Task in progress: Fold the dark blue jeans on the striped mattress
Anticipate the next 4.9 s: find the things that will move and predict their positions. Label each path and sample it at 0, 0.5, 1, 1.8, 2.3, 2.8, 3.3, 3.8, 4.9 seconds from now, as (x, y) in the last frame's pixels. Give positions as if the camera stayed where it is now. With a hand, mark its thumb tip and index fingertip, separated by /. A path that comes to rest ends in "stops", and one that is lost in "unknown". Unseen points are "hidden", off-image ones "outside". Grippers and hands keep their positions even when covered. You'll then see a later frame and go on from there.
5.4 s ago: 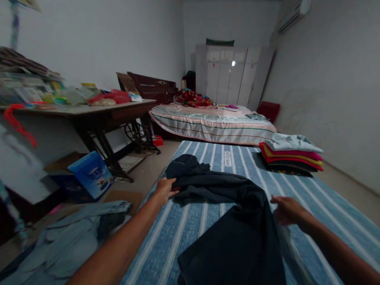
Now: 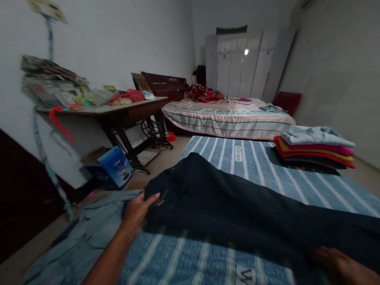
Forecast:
dark blue jeans: (255, 215) (247, 215) (258, 215) (276, 223) (280, 225) (288, 223) (286, 227) (275, 223) (262, 220)
left hand: (159, 194)/(157, 191) (164, 203)/(158, 207) (225, 258)/(233, 247) (187, 177)/(185, 173) (226, 156)/(221, 161) (212, 171)/(206, 174) (191, 173)/(199, 169) unknown
right hand: (331, 264)/(313, 261) (240, 251)/(234, 257) (202, 221)/(204, 199) (242, 204)/(242, 205) (233, 182)/(233, 173) (248, 178)/(246, 177) (243, 169)/(242, 173) (219, 176)/(217, 179) (205, 191)/(207, 189)

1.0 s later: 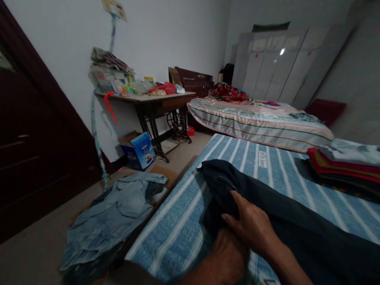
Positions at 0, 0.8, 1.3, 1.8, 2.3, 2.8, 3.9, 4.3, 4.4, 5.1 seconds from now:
dark blue jeans: (291, 223) (312, 236) (320, 239) (328, 241) (331, 243) (312, 236) (295, 229) (291, 224) (291, 226) (291, 228)
left hand: (246, 255)/(255, 247) (214, 169)/(211, 165) (263, 155)/(255, 160) (240, 168)/(233, 170) (223, 165)/(230, 163) unknown
right hand: (229, 212)/(231, 193) (271, 207)/(268, 209) (264, 183)/(263, 174) (281, 183)/(277, 181) (279, 172)/(275, 176) (249, 174)/(246, 177) (231, 185)/(233, 185) (225, 168)/(226, 174) (225, 165)/(226, 171) (228, 164)/(226, 169)

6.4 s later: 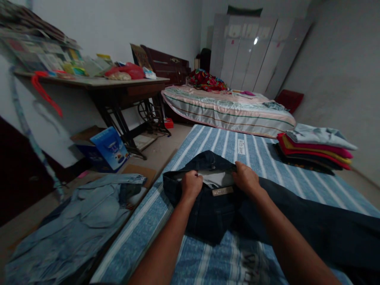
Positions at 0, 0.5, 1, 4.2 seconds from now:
dark blue jeans: (279, 212) (280, 211) (281, 212) (253, 205)
left hand: (200, 177)/(202, 178) (211, 173)/(211, 178) (203, 176)/(203, 179) unknown
right hand: (235, 172)/(236, 165) (234, 167)/(233, 168) (239, 164)/(237, 166) (294, 229)/(289, 225)

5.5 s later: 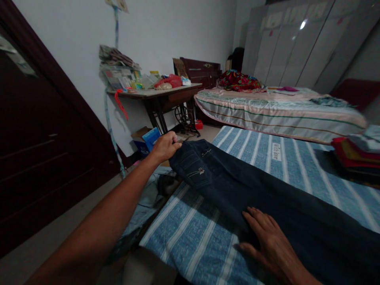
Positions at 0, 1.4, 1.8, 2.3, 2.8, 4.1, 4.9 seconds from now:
dark blue jeans: (276, 207) (279, 191) (276, 193) (274, 192) (262, 186) (271, 187) (269, 175)
left hand: (181, 145)/(176, 144) (218, 174)/(219, 166) (248, 172)/(238, 162) (227, 172)/(222, 162) (225, 175)/(222, 165) (236, 185)/(224, 165) (233, 169)/(225, 160)
right hand: (247, 234)/(246, 214) (296, 216)/(302, 203) (297, 219)/(303, 206) (294, 212)/(298, 200) (241, 155)/(244, 159) (241, 167)/(239, 164) outside

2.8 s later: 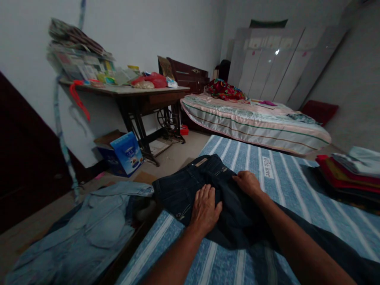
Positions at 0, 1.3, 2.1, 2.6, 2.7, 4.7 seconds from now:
dark blue jeans: (264, 218) (275, 220) (272, 205) (285, 206) (280, 205) outside
left hand: (219, 203)/(214, 188) (233, 216)/(217, 188) (228, 195)/(218, 180) (258, 208)/(245, 192) (256, 206)/(245, 190) (197, 281)/(203, 265)
right hand: (236, 174)/(239, 180) (237, 190)/(234, 185) outside outside outside outside

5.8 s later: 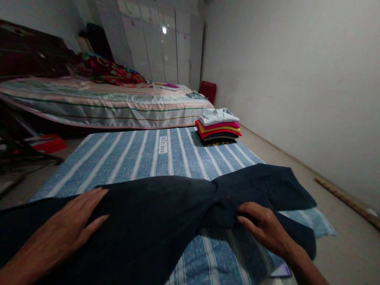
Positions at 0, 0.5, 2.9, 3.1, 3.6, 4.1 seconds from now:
dark blue jeans: (157, 218) (160, 212) (128, 244) (132, 255) (137, 219) (123, 239)
left hand: (101, 217)/(109, 193) (115, 208)/(122, 200) (125, 234)/(132, 223) (155, 225)/(160, 219) (226, 199)/(229, 197) (175, 239)/(195, 218)
right hand: (241, 217)/(238, 213) (232, 179)/(230, 173) (236, 221)/(237, 205) (243, 205)/(246, 194) (251, 278)/outside (240, 275)/(241, 283)

